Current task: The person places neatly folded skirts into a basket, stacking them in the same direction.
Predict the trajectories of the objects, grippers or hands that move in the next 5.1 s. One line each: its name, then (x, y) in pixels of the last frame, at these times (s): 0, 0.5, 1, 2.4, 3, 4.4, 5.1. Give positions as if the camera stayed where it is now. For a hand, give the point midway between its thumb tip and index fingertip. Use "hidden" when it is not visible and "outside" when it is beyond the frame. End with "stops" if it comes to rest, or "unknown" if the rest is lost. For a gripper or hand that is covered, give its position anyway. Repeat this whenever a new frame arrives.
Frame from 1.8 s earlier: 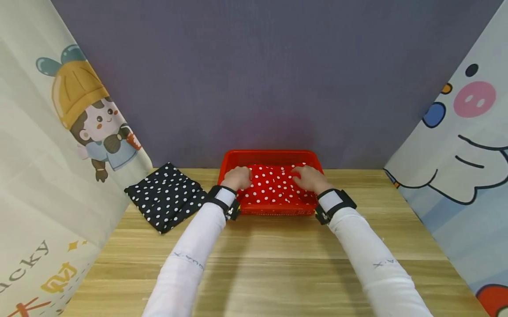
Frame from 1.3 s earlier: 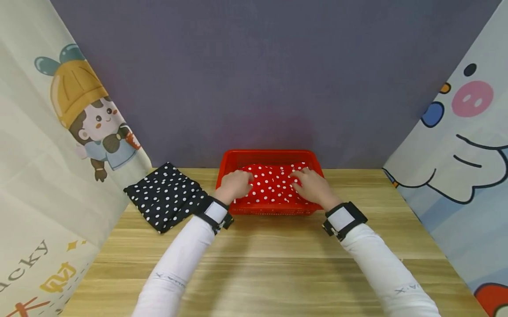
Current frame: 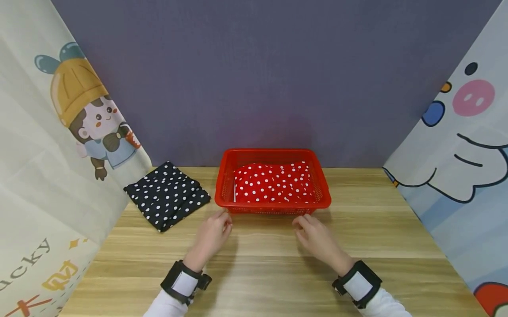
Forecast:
folded black polka-dot skirt: (166, 195) (166, 195) (166, 195) (166, 196) (167, 204) (181, 233) (197, 245)
left hand: (231, 226) (209, 223) (191, 212) (174, 215) (179, 225) (198, 250) (218, 262)
right hand: (298, 230) (289, 237) (281, 241) (276, 248) (274, 246) (259, 249) (249, 254)

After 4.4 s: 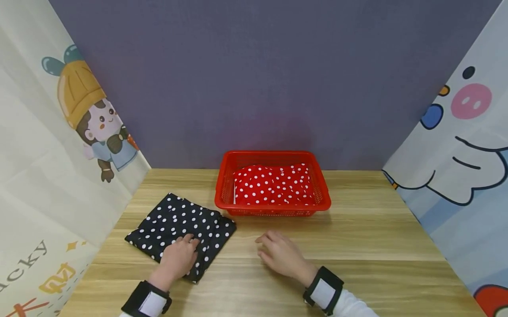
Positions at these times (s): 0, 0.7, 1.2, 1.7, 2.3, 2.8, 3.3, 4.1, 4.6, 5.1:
folded black polka-dot skirt: (181, 234) (197, 247) (213, 251) (217, 252) (234, 254) (247, 255) (261, 256) (271, 256) stops
left hand: (198, 251) (218, 263) (237, 268) (240, 267) (217, 253) (219, 259) (234, 260) (245, 260) (245, 248) (240, 243)
right hand: (259, 250) (248, 255) (244, 259) (251, 261) (266, 262) (281, 261) (293, 259) (302, 258) (302, 246) (306, 237)

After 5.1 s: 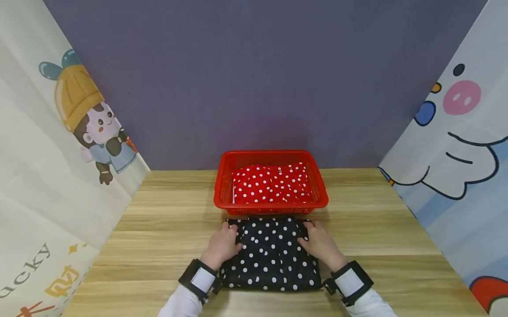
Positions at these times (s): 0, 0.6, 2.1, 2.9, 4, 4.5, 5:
folded black polka-dot skirt: (270, 254) (270, 253) (271, 253) (271, 254) (272, 255) (273, 250) (273, 237)
left hand: (240, 241) (235, 242) (237, 239) (240, 244) (239, 245) (238, 243) (237, 230)
right hand: (305, 234) (307, 236) (310, 239) (309, 239) (312, 238) (315, 235) (315, 222)

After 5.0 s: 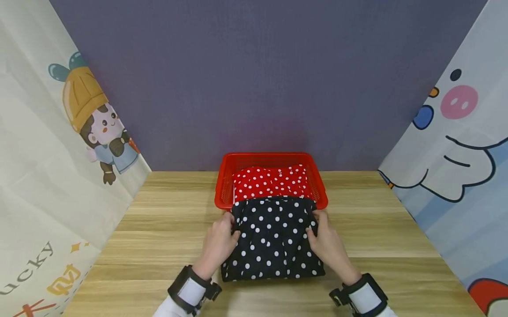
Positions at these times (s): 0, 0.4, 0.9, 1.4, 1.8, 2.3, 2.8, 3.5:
folded black polka-dot skirt: (273, 238) (272, 227) (272, 214) (274, 198) (272, 188) (272, 176) (274, 172) (274, 177)
left hand: (238, 230) (238, 219) (238, 205) (241, 187) (240, 177) (241, 166) (242, 162) (244, 169)
right hand: (314, 223) (312, 212) (311, 198) (313, 181) (310, 172) (309, 161) (308, 158) (306, 164)

